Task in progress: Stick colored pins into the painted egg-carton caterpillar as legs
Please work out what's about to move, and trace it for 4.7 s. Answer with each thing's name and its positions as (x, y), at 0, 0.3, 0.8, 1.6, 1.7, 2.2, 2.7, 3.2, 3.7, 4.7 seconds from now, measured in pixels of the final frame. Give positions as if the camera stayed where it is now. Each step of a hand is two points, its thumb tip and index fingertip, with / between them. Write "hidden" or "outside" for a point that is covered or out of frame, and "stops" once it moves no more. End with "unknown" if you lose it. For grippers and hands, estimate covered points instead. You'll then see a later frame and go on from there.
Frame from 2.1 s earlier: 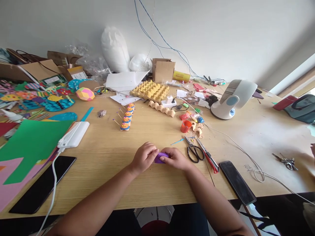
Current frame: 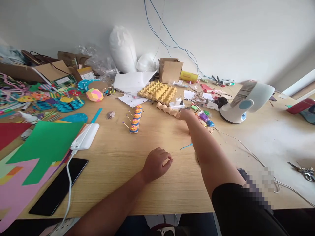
unpainted egg-carton strip: (169, 110) (167, 111) (167, 113) (174, 131) (175, 138) (170, 147) (166, 154) (168, 152) (165, 154) (163, 153)
left hand: (171, 160)/(170, 161) (171, 160)/(170, 161) (172, 160)/(171, 161) (170, 156)/(171, 154) (170, 154)/(170, 148) (169, 150)/(169, 143) (166, 147)/(167, 147) (167, 147)/(168, 148) (165, 146)/(165, 148) (165, 146)/(166, 146)
right hand: (180, 119)/(181, 113) (175, 122)/(179, 115) (173, 119)/(176, 117) (181, 147)/(185, 144) (183, 154)/(186, 151) (175, 166)/(180, 163) (179, 157)/(176, 155) (171, 155)/(169, 151) (192, 146)/(189, 142) (205, 160)/(204, 151)

